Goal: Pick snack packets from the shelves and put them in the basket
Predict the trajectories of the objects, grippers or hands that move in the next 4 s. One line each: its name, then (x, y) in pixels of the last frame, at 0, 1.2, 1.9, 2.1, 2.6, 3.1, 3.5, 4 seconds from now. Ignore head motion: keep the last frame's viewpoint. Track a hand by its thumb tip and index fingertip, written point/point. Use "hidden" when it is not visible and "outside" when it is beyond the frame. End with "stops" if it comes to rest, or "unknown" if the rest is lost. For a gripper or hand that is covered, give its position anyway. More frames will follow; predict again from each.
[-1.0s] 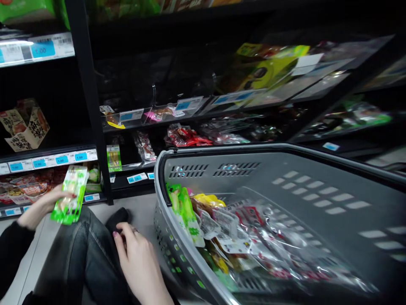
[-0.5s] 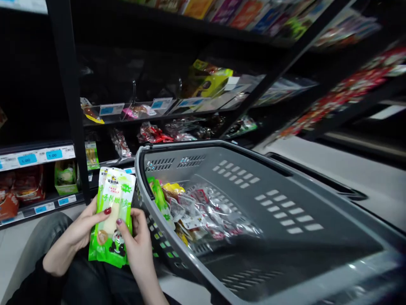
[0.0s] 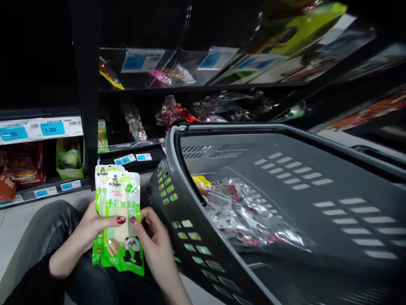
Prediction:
bunch of green panda snack packets: (117, 219) (101, 202) (99, 202) (99, 211) (112, 220) (104, 224) (117, 229) (117, 218)
green panda snack packet: (122, 221) (137, 213) (150, 220) (146, 223) (139, 210) (139, 209) (139, 208) hidden
left hand: (125, 216)/(121, 198) (110, 196)/(107, 187) (102, 194)/(101, 186) (100, 199)/(100, 184) (110, 207)/(118, 198) (102, 205)/(111, 198) (115, 220)/(122, 207) (123, 211)/(125, 206)
right hand: (133, 216)/(138, 224) (141, 213)/(140, 210) (158, 215)/(135, 205) (151, 214)/(135, 208) (138, 211)/(131, 213) unknown

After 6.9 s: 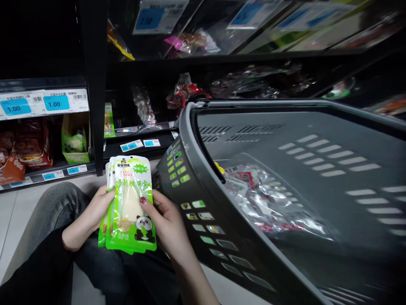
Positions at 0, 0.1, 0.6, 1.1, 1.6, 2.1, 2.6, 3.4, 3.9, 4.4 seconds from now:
bunch of green panda snack packets: (128, 204) (128, 204) (128, 204) (122, 201) (117, 195) (118, 197) (123, 199) (121, 200) (113, 196) (111, 198)
green panda snack packet: (135, 203) (135, 203) (135, 203) (130, 200) (149, 191) (146, 187) hidden hidden hidden hidden
green panda snack packet: hidden hidden hidden hidden (120, 195) (113, 199) (124, 200) (125, 200) (139, 193) (138, 196)
left hand: (127, 187)/(131, 184) (127, 187)/(131, 184) (127, 187)/(131, 185) (125, 186)/(128, 183) (117, 179)/(119, 177) (108, 177)/(116, 169) (120, 183)/(125, 180) (121, 180)/(125, 181) (114, 175)/(119, 172) (119, 179)/(123, 175)
right hand: (140, 197)/(134, 197) (140, 197)/(133, 196) (139, 197)/(135, 200) (138, 196)/(144, 184) (144, 197)/(139, 184) (139, 194)/(134, 189) (139, 193)/(127, 187) (134, 196)/(141, 206) (151, 191)/(152, 194) (151, 191)/(153, 194)

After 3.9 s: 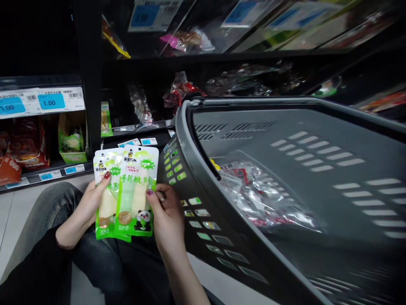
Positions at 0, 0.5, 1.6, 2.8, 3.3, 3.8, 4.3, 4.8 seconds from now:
bunch of green panda snack packets: (110, 195) (109, 197) (109, 193) (105, 194) (106, 194) (115, 203) (117, 209) (119, 204)
green panda snack packet: (136, 191) (136, 195) (170, 209) (149, 203) (169, 198) (147, 203) (141, 213) hidden
green panda snack packet: (109, 193) (108, 195) (106, 195) (103, 195) (99, 198) (109, 207) (112, 213) (118, 205)
left hand: (112, 174)/(116, 171) (116, 178)/(120, 174) (111, 178)/(112, 173) (112, 179)/(113, 171) (106, 176)/(108, 169) (113, 183)/(116, 177) (120, 188)/(123, 181) (119, 182)/(124, 184)
right hand: (148, 190)/(150, 193) (148, 189)/(150, 193) (183, 193)/(143, 184) (153, 198)/(146, 190) (167, 200)/(159, 200) (147, 193)/(136, 190) (146, 191)/(141, 189) (126, 200)/(129, 207)

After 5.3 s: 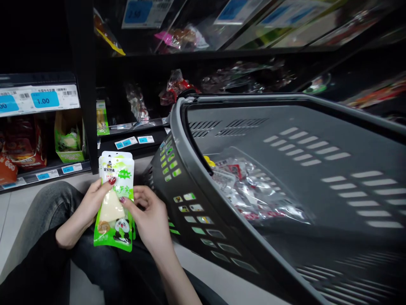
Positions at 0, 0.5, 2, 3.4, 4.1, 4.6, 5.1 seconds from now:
bunch of green panda snack packets: (115, 201) (111, 195) (114, 192) (105, 188) (117, 203) (123, 206) (120, 204)
green panda snack packet: (114, 203) (127, 199) (176, 219) (147, 207) (146, 206) (146, 203) hidden
green panda snack packet: hidden hidden (114, 192) (105, 188) (112, 204) (119, 207) (119, 204)
left hand: (116, 179)/(119, 179) (104, 171)/(115, 177) (115, 178)/(117, 177) (107, 172)/(109, 170) (112, 182)/(116, 177) (118, 187)/(117, 184) (122, 183)/(124, 186)
right hand: (122, 196)/(126, 193) (139, 190)/(135, 191) (196, 185)/(148, 193) (148, 219)/(133, 200) (141, 190)/(131, 186) (145, 187)/(134, 190) (145, 187)/(144, 185)

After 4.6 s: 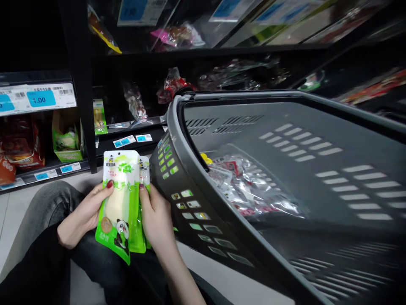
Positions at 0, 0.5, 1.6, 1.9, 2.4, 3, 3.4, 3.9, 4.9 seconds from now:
bunch of green panda snack packets: (121, 204) (118, 203) (108, 196) (108, 196) (108, 196) (107, 196) (112, 195) (109, 194) (108, 194)
green panda snack packet: (117, 205) (117, 203) (142, 201) (142, 201) (142, 200) (143, 200) (155, 212) (156, 216) (149, 222)
right hand: (143, 185)/(132, 188) (143, 185)/(142, 183) (153, 183)/(147, 176) (153, 183)/(147, 174) (153, 182)/(148, 176) (152, 182)/(149, 176) (154, 186)/(150, 178) (154, 193)/(132, 192) (153, 190)/(134, 182)

